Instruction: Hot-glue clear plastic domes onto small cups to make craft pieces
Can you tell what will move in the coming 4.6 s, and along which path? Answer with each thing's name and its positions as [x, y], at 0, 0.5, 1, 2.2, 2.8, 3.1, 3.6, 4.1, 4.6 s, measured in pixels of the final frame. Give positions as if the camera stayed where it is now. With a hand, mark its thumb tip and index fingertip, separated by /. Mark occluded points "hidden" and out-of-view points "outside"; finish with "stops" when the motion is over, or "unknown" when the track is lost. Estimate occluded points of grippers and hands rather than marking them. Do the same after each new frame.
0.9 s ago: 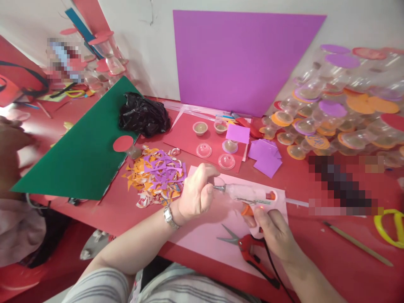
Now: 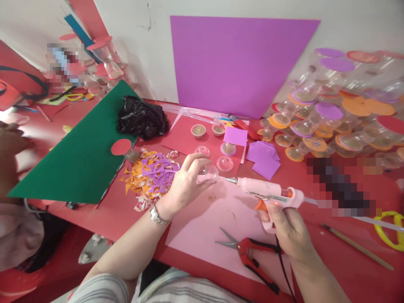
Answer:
pink hot glue gun: [271, 193] [273, 194] [268, 196] [285, 193] [282, 195] [270, 198] [263, 197] [278, 196] [268, 198]
clear plastic dome cup: [208, 174] [213, 176] [215, 178] [209, 174] [213, 180] [213, 180] [216, 184] stops
left hand: [218, 180]/[211, 164] [219, 182]/[215, 165] [221, 185]/[217, 168] [211, 177]/[213, 166] [220, 186]/[218, 168] [218, 185]/[217, 170] [223, 191]/[220, 176] [227, 192]/[219, 178] [224, 189]/[222, 172]
right hand: [267, 203]/[265, 220] [267, 205]/[264, 222] [262, 206]/[261, 220] [273, 205]/[268, 214] [274, 204]/[266, 216] [263, 209]/[254, 211] [257, 209]/[255, 209] [265, 207]/[259, 210] [261, 209]/[255, 207]

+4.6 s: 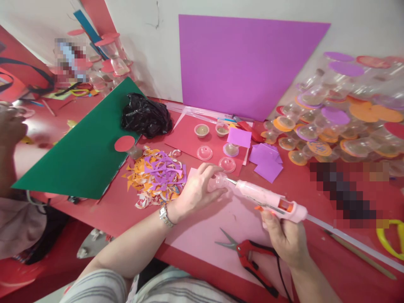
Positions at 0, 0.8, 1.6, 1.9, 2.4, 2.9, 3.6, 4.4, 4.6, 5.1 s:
pink hot glue gun: [271, 200] [264, 200] [277, 197] [283, 192] [279, 207] [267, 208] [270, 207] [274, 209] stops
clear plastic dome cup: [218, 182] [218, 183] [218, 180] [220, 173] [223, 180] [228, 189] [228, 191] [224, 185] [224, 186] [228, 192]
left hand: [226, 189]/[224, 173] [224, 189]/[223, 170] [226, 187]/[223, 169] [224, 182]/[220, 166] [217, 184]/[224, 171] [225, 197]/[229, 180] [227, 201]/[231, 182] [224, 196]/[228, 176] [222, 195]/[226, 175] [227, 203]/[232, 183]
right hand: [263, 211]/[256, 209] [257, 211]/[254, 208] [270, 207]/[263, 217] [279, 199]/[268, 212] [268, 217]/[261, 217] [262, 216]/[257, 218] [258, 218]/[257, 220] [260, 219]/[260, 223] [264, 222]/[261, 224] [260, 221]/[261, 225]

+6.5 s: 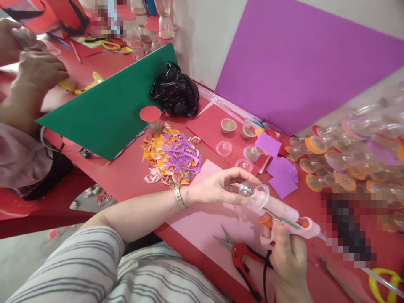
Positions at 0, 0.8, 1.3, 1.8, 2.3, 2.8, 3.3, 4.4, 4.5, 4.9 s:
pink hot glue gun: [285, 217] [285, 217] [289, 216] [289, 214] [309, 208] [311, 210] [313, 214] [291, 213] [291, 212] [297, 207]
clear plastic dome cup: [255, 194] [255, 194] [252, 185] [250, 179] [257, 201] [264, 206] [266, 205] [258, 203] [258, 203] [262, 205]
left hand: [254, 208]/[256, 186] [255, 207]/[258, 187] [252, 199]/[253, 178] [251, 193]/[251, 173] [251, 211]/[251, 188] [252, 210]/[251, 193] [262, 205]/[249, 199] [242, 202]/[241, 200] [238, 201]/[241, 200] [248, 198]/[255, 195]
right hand: [274, 223]/[266, 230] [274, 221]/[267, 230] [278, 221]/[268, 232] [279, 221]/[271, 228] [277, 213]/[275, 212] [269, 210]/[271, 211] [268, 208]/[268, 213] [260, 212]/[258, 211] [261, 211]/[258, 211] [265, 208]/[265, 208]

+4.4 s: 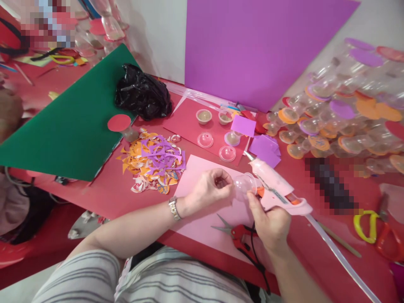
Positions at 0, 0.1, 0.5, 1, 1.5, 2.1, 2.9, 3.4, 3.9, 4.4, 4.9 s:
pink hot glue gun: [275, 187] [275, 186] [280, 179] [273, 177] [271, 177] [268, 178] [283, 178] [277, 182] [276, 183] [277, 181] [303, 178]
clear plastic dome cup: [245, 185] [245, 185] [248, 186] [246, 191] [245, 190] [241, 191] [251, 185] [244, 187] [242, 189] [242, 186] [266, 182]
left hand: [230, 189]/[229, 187] [226, 188]/[228, 187] [233, 183]/[239, 179] [227, 187]/[239, 189] [228, 192]/[235, 195] [225, 184]/[227, 189] [216, 156]/[211, 163] [239, 191]/[224, 182] [234, 184]/[224, 187] [230, 170]/[223, 183] [164, 146]/[165, 151]
right hand: [247, 193]/[248, 193] [248, 192]/[248, 193] [252, 188]/[254, 188] [248, 189]/[250, 192] [248, 190]/[251, 196] [242, 192]/[245, 197] [254, 186]/[257, 185] [248, 190]/[250, 192] [246, 192]/[247, 196] [248, 192]/[249, 195] [272, 185]/[271, 187]

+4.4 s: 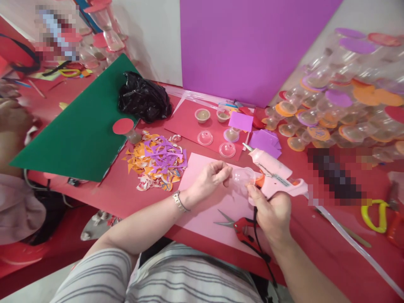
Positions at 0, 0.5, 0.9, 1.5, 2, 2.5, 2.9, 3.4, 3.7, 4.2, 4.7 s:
pink hot glue gun: [276, 173] [301, 169] [295, 165] [286, 166] [287, 161] [282, 178] [284, 182] [289, 189] [284, 186] stops
clear plastic dome cup: [242, 180] [266, 174] [263, 173] [256, 176] [217, 172] [215, 171] [213, 168] [213, 164] [208, 160] [205, 144] [204, 145]
left hand: [229, 164]/[223, 178] [166, 145]/[166, 151] [169, 145]/[166, 147] [262, 191]/[259, 165] [219, 178]/[220, 159] [212, 173]/[213, 152] [210, 172]/[212, 156] [208, 170]/[208, 156] [205, 165]/[206, 154] [202, 150]/[201, 141] [149, 114]/[141, 99]
right hand: [248, 185]/[250, 188] [271, 177]/[271, 179] [269, 176]/[267, 182] [263, 178]/[259, 181] [276, 170]/[269, 175] [278, 191]/[271, 186] [286, 201]/[284, 190] [294, 204]/[295, 191] [290, 202]/[289, 189] [287, 203]/[286, 190] [284, 207]/[282, 192]

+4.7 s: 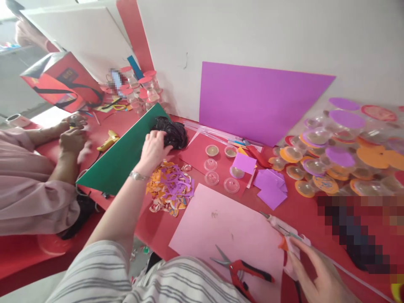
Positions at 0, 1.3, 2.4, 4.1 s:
black plastic bag: [169, 134] hidden [195, 198] [234, 211]
right hand: [287, 258]/[287, 240] [279, 252]/[275, 234] [254, 245]/[244, 237] unknown

